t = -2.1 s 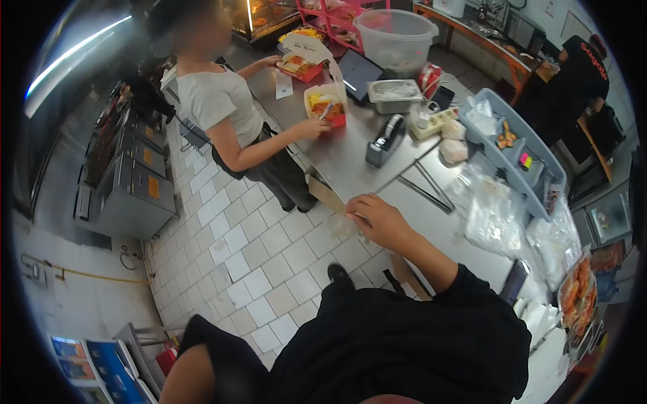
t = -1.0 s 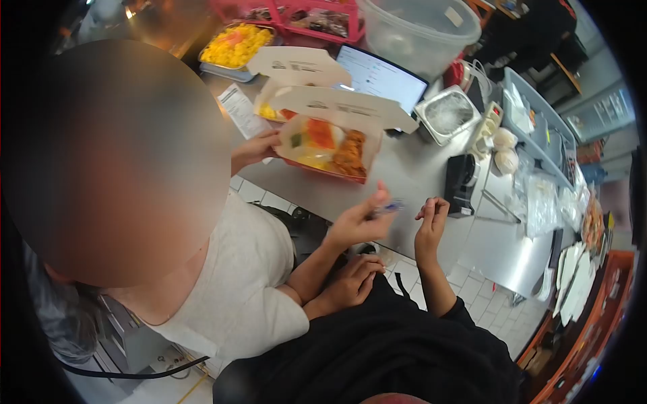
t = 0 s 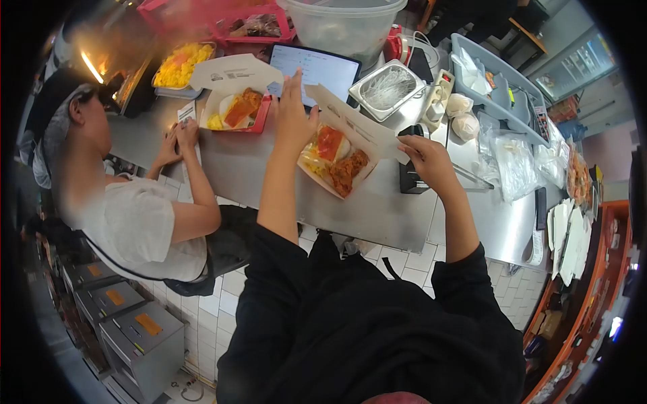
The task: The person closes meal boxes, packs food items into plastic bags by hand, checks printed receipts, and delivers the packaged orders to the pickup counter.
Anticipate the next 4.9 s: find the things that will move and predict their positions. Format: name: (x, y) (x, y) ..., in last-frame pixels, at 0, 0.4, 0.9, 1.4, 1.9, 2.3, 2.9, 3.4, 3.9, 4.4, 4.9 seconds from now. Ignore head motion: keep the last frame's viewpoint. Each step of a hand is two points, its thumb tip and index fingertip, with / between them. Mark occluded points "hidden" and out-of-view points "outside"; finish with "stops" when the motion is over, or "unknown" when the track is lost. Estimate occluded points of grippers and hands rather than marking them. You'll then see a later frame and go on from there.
red and cream meal box with fried chicken: (339, 154) (343, 155) (340, 179) (336, 193) (339, 190) (338, 189) (341, 178) (343, 177) (342, 171) stops
red and cream meal box with sauced chicken: (236, 106) (236, 106) (236, 106) (236, 106) (236, 106) (236, 106) (236, 106) (236, 106) (236, 106) (248, 109) (315, 133)
long printed receipt: (189, 131) (189, 131) (189, 131) (189, 131) (189, 131) (189, 131) (189, 131) (189, 131) (277, 164) (289, 155) (289, 155)
strip of clear tape: hidden hidden hidden hidden hidden hidden (427, 191) (348, 201) hidden hidden hidden
left hand: (313, 104)/(305, 79) (320, 100)/(320, 90) (298, 165)/(295, 147) (311, 219)/(299, 178) (315, 214)/(319, 193) (322, 221)/(324, 193) (342, 203)/(334, 195) (338, 202)/(344, 185) (256, 144)/(250, 131) (213, 109)/(210, 106) (259, 137)/(255, 131)
right hand: (404, 147)/(399, 138) (397, 127)/(398, 121) (382, 172)/(379, 153) (362, 220)/(371, 184) (375, 205)/(358, 195) (371, 210)/(360, 196) (427, 196)/(425, 198) (353, 198)/(350, 206) (277, 125)/(290, 134) (268, 100)/(278, 100) (369, 128)/(369, 128)

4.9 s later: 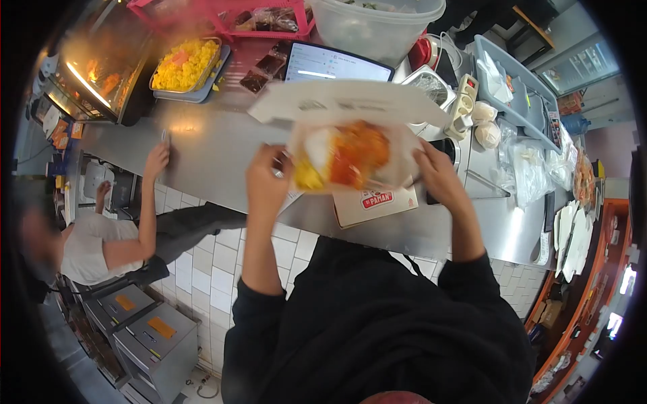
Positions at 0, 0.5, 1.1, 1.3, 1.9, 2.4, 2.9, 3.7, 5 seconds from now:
red and cream meal box with sauced chicken: (352, 151) (373, 192) (385, 188) stops
strip of clear tape: hidden hidden hidden hidden hidden hidden (450, 195) (394, 225) hidden
left hand: (291, 158)/(286, 152) (323, 164)/(295, 147) (336, 205)/(341, 175) (343, 212)/(340, 180) (362, 230)/(357, 197) (372, 236)/(368, 209) (382, 226)/(378, 220) (380, 225)/(392, 215) (529, 218)/(539, 207)
right hand: (413, 152)/(409, 148) (439, 147)/(448, 133) (446, 186)/(435, 168) (434, 201)/(433, 178) (414, 231)/(411, 208) (415, 224)/(407, 215) (454, 195)/(452, 196) (393, 222)/(387, 230) (532, 191)/(535, 185)

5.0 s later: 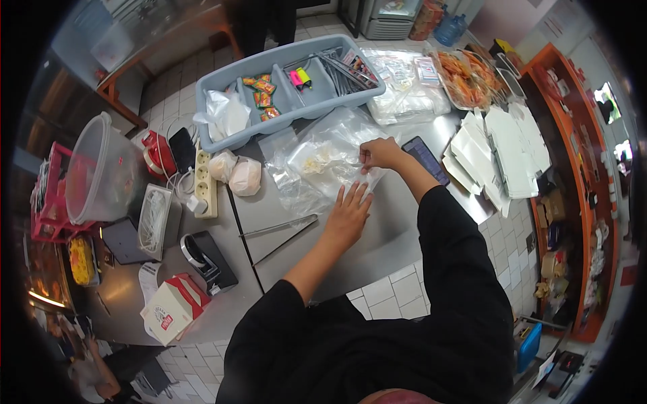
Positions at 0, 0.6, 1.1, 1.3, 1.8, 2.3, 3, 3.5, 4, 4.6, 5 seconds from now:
clear plastic carrier bag: (339, 154) (363, 153) (462, 157) (538, 247) (272, 391) (147, 383) (166, 394) (135, 373) (128, 368) (134, 364) (151, 365)
left hand: (367, 217)/(371, 195) (353, 212)/(350, 187) (337, 203)/(333, 183) (352, 209)/(346, 187) (216, 392)/(226, 383) (136, 397)/(139, 387) (165, 392)/(166, 396) (127, 384)/(129, 383) (129, 386)/(146, 399) (135, 375)/(124, 371) (145, 380)/(138, 377)
right hand: (363, 174)/(367, 161) (378, 130)/(375, 131) (544, 114)/(531, 94) (608, 222)/(603, 189) (418, 391)/(404, 365) (150, 371)/(142, 357) (170, 388)/(173, 384) (141, 359)/(145, 357) (120, 330)/(123, 338) (131, 357)/(132, 350) (173, 335)/(135, 310)

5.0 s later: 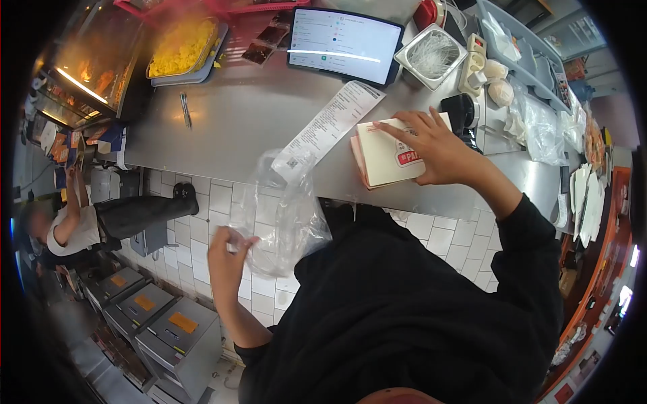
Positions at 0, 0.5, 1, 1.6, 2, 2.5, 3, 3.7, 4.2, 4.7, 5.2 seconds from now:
red and cream meal box with fried chicken: (389, 164) (389, 164) (389, 164) (390, 155) (391, 149) (280, 60) (208, 156) (470, 128) (437, 147) (443, 141) (437, 148)
red and cream meal box with sauced chicken: (404, 148) (168, 167) (211, 147) (214, 142) (214, 142) (214, 142) hidden hidden hidden hidden hidden
clear plastic carrier bag: (280, 217) (187, 176) (188, 150) (207, 142) (210, 128) (196, 148) (192, 156) (479, 121) (442, 142) (448, 136) (442, 147)
thin clear plastic glove: hidden hidden hidden hidden hidden hidden hidden hidden (493, 39) (505, 34) (532, 16)
left hand: (245, 242)/(231, 235) (126, 197)/(128, 172) (99, 189)/(111, 162) (120, 168)/(130, 158) (117, 142)/(130, 130) (131, 154)/(136, 154) (122, 175)/(128, 166) (217, 136)/(223, 141) (339, 151)/(324, 167) (365, 125)/(346, 146) (363, 165)/(345, 178)
right hand: (418, 179)/(386, 120) (200, 213)/(180, 121) (208, 169)/(178, 143) (237, 136)/(215, 111) (397, 167)/(364, 130) (254, 137)/(288, 21) (217, 187)/(197, 146) (539, 85)/(542, 79) (499, 44)/(504, 44) (514, 39)/(515, 42) (545, 31)/(542, 24)

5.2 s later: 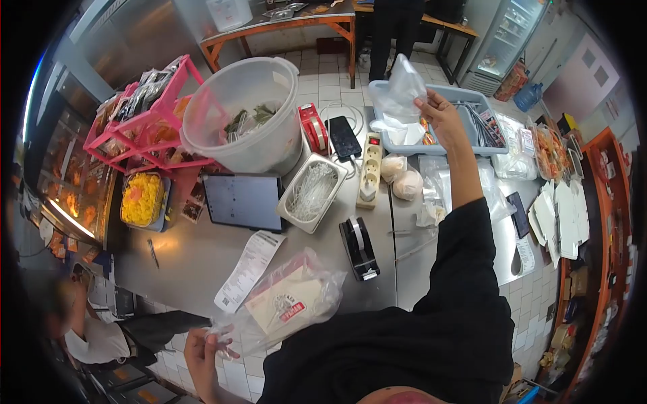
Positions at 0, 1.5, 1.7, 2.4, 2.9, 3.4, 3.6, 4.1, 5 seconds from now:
red and cream meal box with fried chicken: (287, 303) hidden (290, 338) (238, 303) (174, 327) (186, 301) (190, 295) (190, 292) (186, 288)
clear plastic carrier bag: (287, 303) (287, 324) (287, 336) (232, 306) (169, 326) (187, 300) stops
white zip tie: hidden hidden hidden hidden hidden hidden (319, 192) (178, 316) (165, 303)
left hand: (207, 334)/(210, 337) (283, 352)/(277, 323) (278, 332)/(277, 313) (183, 296)/(186, 294) (143, 315)/(148, 308) (167, 293)/(167, 296) (170, 299)/(172, 295) (167, 294)/(168, 290) (163, 300)/(161, 294)
right hand: (418, 101)/(417, 91) (237, 361)/(229, 344) (220, 362)/(218, 352) (282, 335)/(266, 287) (307, 195)/(311, 185) (324, 185)/(329, 182) (320, 185)/(327, 180) (175, 304)/(178, 305) (170, 306)/(170, 301)

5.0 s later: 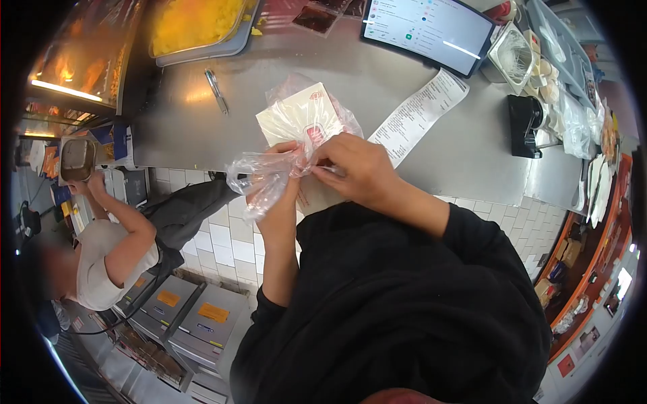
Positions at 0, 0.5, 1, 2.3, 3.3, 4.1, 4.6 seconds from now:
red and cream meal box with fried chicken: (308, 136) (312, 146) (307, 145) (290, 145) (290, 145) hidden hidden
clear plastic carrier bag: (298, 151) (301, 153) (298, 152) (279, 145) (279, 145) (297, 152) (304, 144)
long printed receipt: (417, 118) (417, 118) (417, 118) (433, 115) (496, 187) (326, 147) (330, 152)
white zip tie: (306, 168) (303, 148) (304, 150) hidden hidden hidden hidden
left hand: (304, 161)/(295, 148) (303, 162)/(298, 151) (304, 161)/(300, 150) (463, 138)/(453, 111) (534, 171)/(525, 177) (310, 126)/(288, 107) (326, 168)/(292, 147)
right hand: (317, 171)/(324, 161) (316, 142)/(313, 139) (315, 149)/(314, 143) (474, 121)/(502, 92) (534, 236)/(531, 234) (363, 130)/(369, 142) (386, 184)/(395, 189)

